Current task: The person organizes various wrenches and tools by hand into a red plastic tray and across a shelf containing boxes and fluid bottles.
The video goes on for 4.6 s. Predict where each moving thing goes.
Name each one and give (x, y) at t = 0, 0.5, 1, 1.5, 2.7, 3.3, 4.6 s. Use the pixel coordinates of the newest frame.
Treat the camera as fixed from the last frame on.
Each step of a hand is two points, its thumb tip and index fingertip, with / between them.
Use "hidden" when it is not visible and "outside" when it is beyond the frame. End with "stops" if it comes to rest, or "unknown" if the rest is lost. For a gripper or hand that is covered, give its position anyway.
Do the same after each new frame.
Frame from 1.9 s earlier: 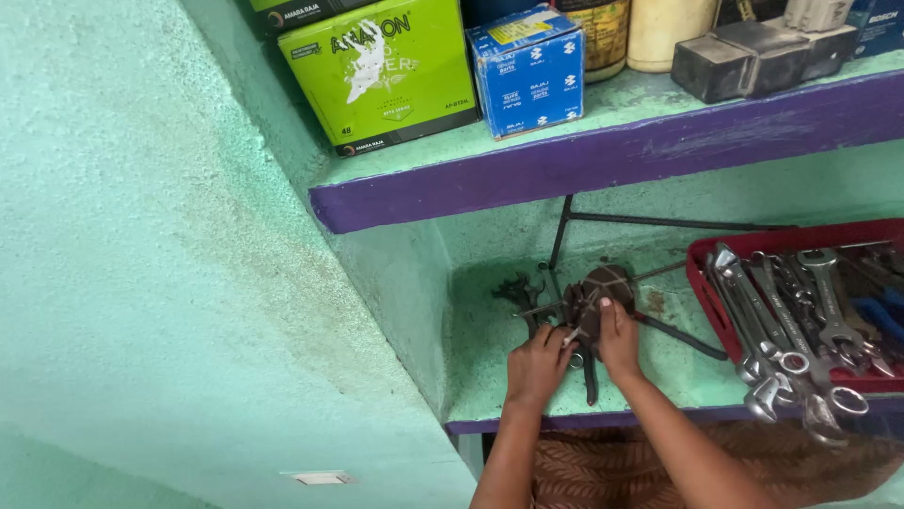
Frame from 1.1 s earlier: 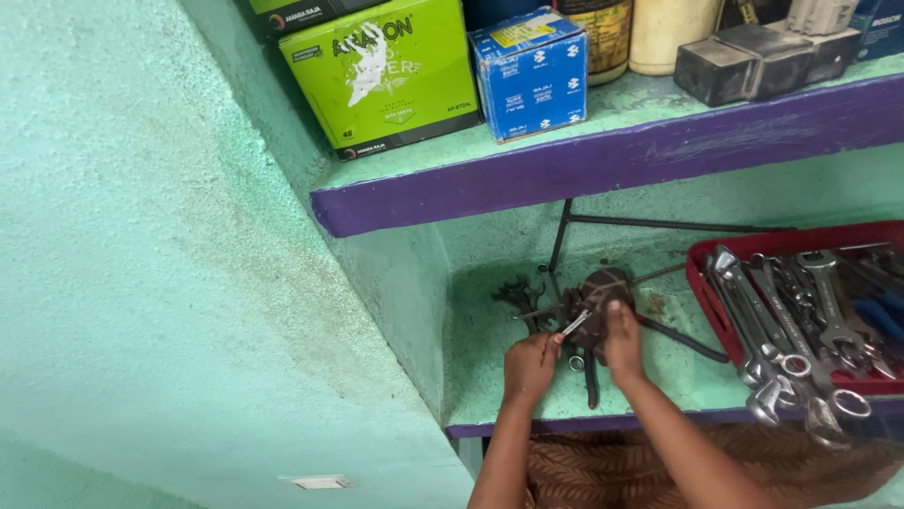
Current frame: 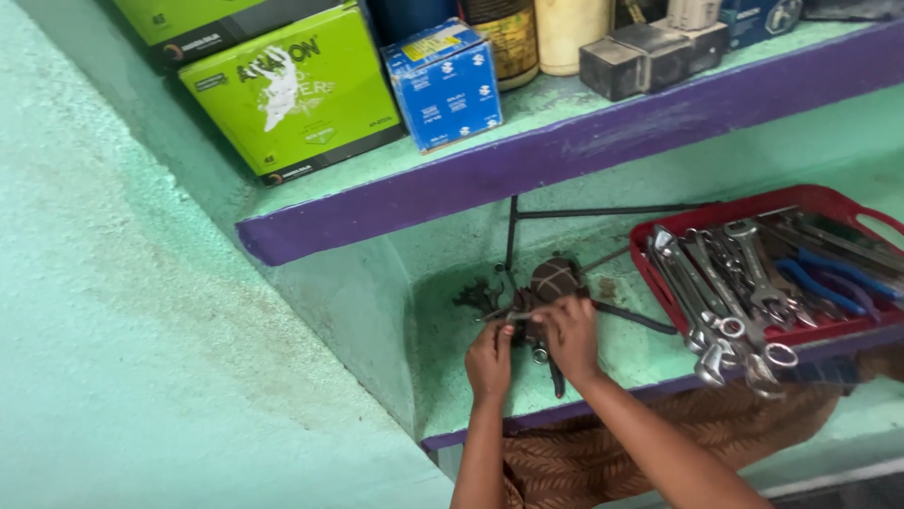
brown checked cloth: (555, 287) (553, 305) (553, 305) (553, 305) (555, 291) (561, 293) (587, 305)
small silver wrench: (521, 317) (715, 232) (781, 262) hidden hidden hidden hidden
large dark open-end wrench: hidden hidden hidden hidden (495, 328) (487, 324) (574, 332)
left hand: (507, 326)/(507, 326) (516, 330)/(518, 333) (516, 326)/(520, 331) (507, 325)/(513, 330) (518, 339)/(480, 333) (497, 338)/(478, 339) (547, 353)/(550, 339)
right hand: (544, 315)/(536, 312) (719, 261)/(713, 237) (786, 271)/(794, 269) (789, 255)/(790, 246) (543, 308)/(554, 293) (560, 299)/(575, 293) (642, 288)/(620, 289)

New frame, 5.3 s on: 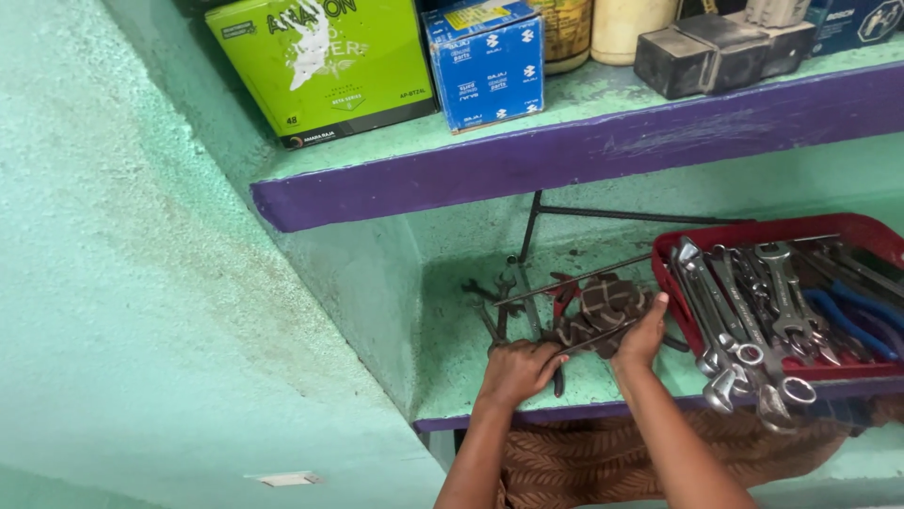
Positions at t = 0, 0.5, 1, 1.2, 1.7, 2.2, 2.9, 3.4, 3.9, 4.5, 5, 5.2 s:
brown checked cloth: (605, 314) (596, 317) (600, 317) (607, 311) (599, 313) (557, 314) (556, 320) (576, 310) (574, 308) (580, 306) (596, 303) (585, 299)
large dark open-end wrench: (590, 341) (578, 346) (577, 344) (578, 332) (583, 340) (554, 325) (563, 312) (514, 301) (504, 336) (509, 328) (564, 333) (555, 326)
left hand: (564, 356)/(551, 354) (559, 354)/(546, 354) (547, 355)/(552, 339) (546, 353)/(546, 337) (556, 361)/(548, 362) (543, 341)/(535, 343) (533, 333)/(533, 332) (489, 321)/(496, 316) (478, 317)/(498, 330) (455, 316)/(481, 327) (536, 338)/(529, 348) (524, 328)/(528, 346)
right hand: (670, 298)/(639, 290) (617, 296)/(616, 307) (656, 304)/(648, 301) (679, 314)/(677, 303) (655, 301)/(630, 295) (585, 319)/(562, 314) (585, 316)/(560, 313) (528, 305)/(543, 307) (522, 335)/(540, 331) (547, 312)/(558, 313) (650, 292)/(630, 290) (617, 292)/(618, 294)

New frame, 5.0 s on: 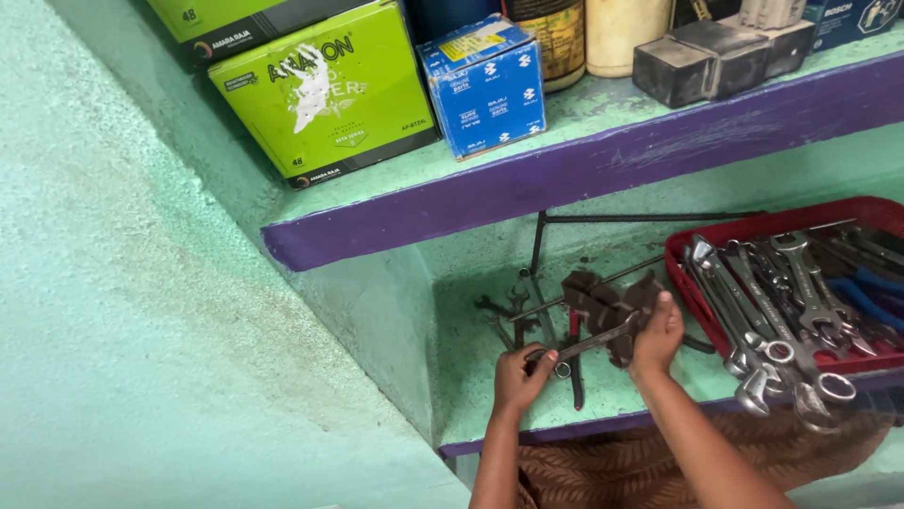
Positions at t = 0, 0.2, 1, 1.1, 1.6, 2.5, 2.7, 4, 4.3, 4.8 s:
brown checked cloth: (614, 311) (603, 308) (612, 311) (612, 312) (606, 313) (609, 319) (608, 317) (594, 317) stops
large dark open-end wrench: (585, 344) (575, 338) (591, 339) (590, 339) (583, 343) (603, 341) (601, 337) (601, 335) (580, 314) (600, 336)
left hand: (556, 351)/(550, 362) (544, 342)/(549, 359) (558, 349)/(558, 355) (556, 347)/(556, 350) (539, 345)/(558, 368) (579, 364)/(557, 360) (574, 357)/(557, 359) (579, 361)/(565, 369) (568, 352)/(556, 353) (579, 361)/(563, 369)
right hand: (669, 295)/(648, 294) (635, 298)/(636, 300) (659, 296)/(669, 290) (663, 299)/(666, 291) (650, 299)/(641, 298) (674, 297)/(646, 297) (677, 298)/(643, 290) (628, 302)/(610, 314) (570, 335)/(575, 338) (628, 301)/(616, 319)

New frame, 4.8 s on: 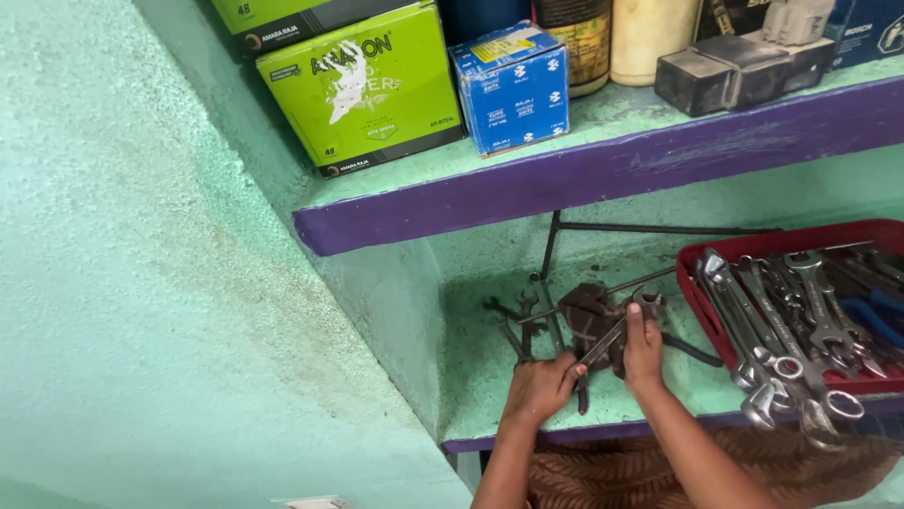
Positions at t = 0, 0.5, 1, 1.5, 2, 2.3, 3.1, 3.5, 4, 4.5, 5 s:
brown checked cloth: (599, 324) (595, 321) (594, 320) (620, 321) (625, 312) (632, 313) (635, 310) (605, 323) (622, 318) (609, 327) (609, 327)
large dark open-end wrench: (606, 341) (599, 339) (592, 317) (557, 339) (565, 342) (575, 350) (556, 325) (548, 326) (535, 336) (658, 277) (810, 303)
left hand: (584, 364)/(567, 372) (579, 360)/(566, 367) (572, 352)/(561, 350) (527, 342)/(549, 334) (557, 359)/(553, 342) (565, 367)/(565, 348) (534, 345)/(539, 350) (526, 344)/(531, 351) (460, 336)/(514, 334) (487, 330)/(519, 341) (497, 328)/(524, 342)
right hand: (635, 309)/(622, 326) (623, 306)/(618, 333) (576, 341)/(577, 336) (598, 337)/(574, 315) (600, 336)/(591, 311) (594, 315)/(614, 310) (635, 299)/(652, 308) (592, 313)/(601, 283) (583, 333)/(582, 317) (662, 321)/(656, 341) (823, 303)/(828, 330)

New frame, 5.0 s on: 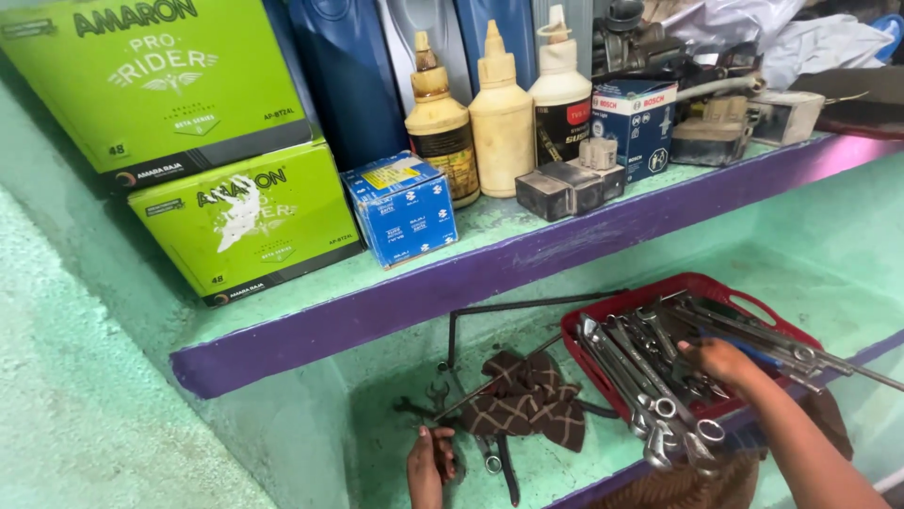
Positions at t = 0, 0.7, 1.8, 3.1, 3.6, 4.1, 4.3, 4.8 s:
medium silver open-end wrench: hidden hidden hidden (495, 425) (500, 419) (482, 427) (479, 432) (454, 437)
left hand: (421, 426)/(450, 434) (420, 430)/(447, 435) (447, 439)/(416, 436) (492, 436)/(481, 448) (494, 437)/(486, 448) (492, 442)/(487, 438) (476, 428)/(469, 441) (431, 425)/(443, 422)
right hand: (675, 342)/(685, 363) (665, 363)/(700, 350) (509, 415)/(509, 403) (534, 368)/(527, 387) (538, 369)/(524, 390) (485, 416)/(494, 399) (488, 413)/(491, 399) (467, 430)/(478, 421)

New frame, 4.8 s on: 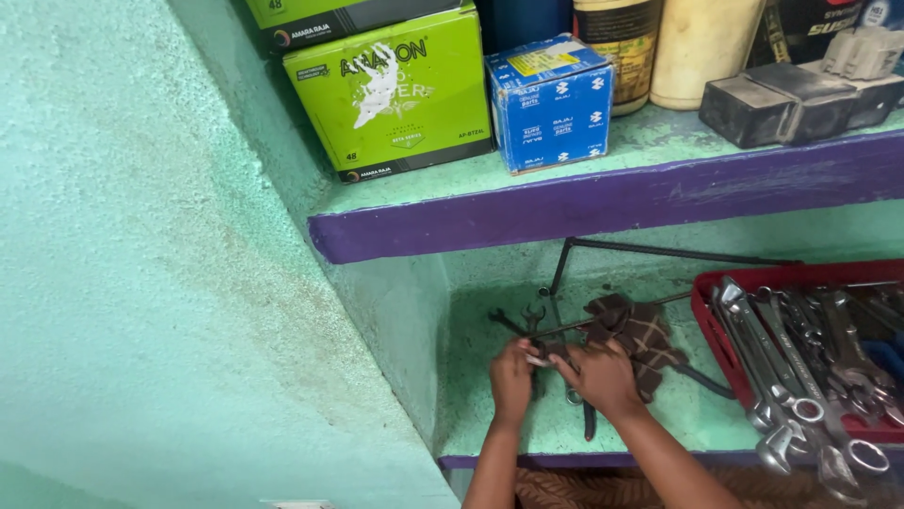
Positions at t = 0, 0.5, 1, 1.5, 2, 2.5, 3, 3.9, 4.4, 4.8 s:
medium silver open-end wrench: (541, 361) (540, 352) (549, 350) (551, 357) (565, 354) (579, 351) (572, 351) (565, 361) (560, 360) (556, 356)
left hand: (518, 342)/(530, 343) (514, 334)/(526, 359) (531, 346)/(539, 336) (542, 351)/(540, 357) (546, 350)/(545, 355) (548, 360)/(558, 347) (553, 352)/(547, 355) (560, 359)/(557, 360) (548, 351)/(546, 354) (534, 346)/(539, 353)
right hand: (554, 357)/(567, 353) (584, 355)/(584, 339) (568, 348)/(576, 347) (562, 349)/(577, 351) (602, 325)/(604, 336) (613, 327)/(608, 330) (600, 332)/(598, 325) (574, 351)/(579, 350) (571, 356)/(584, 354) (583, 341)/(594, 344)

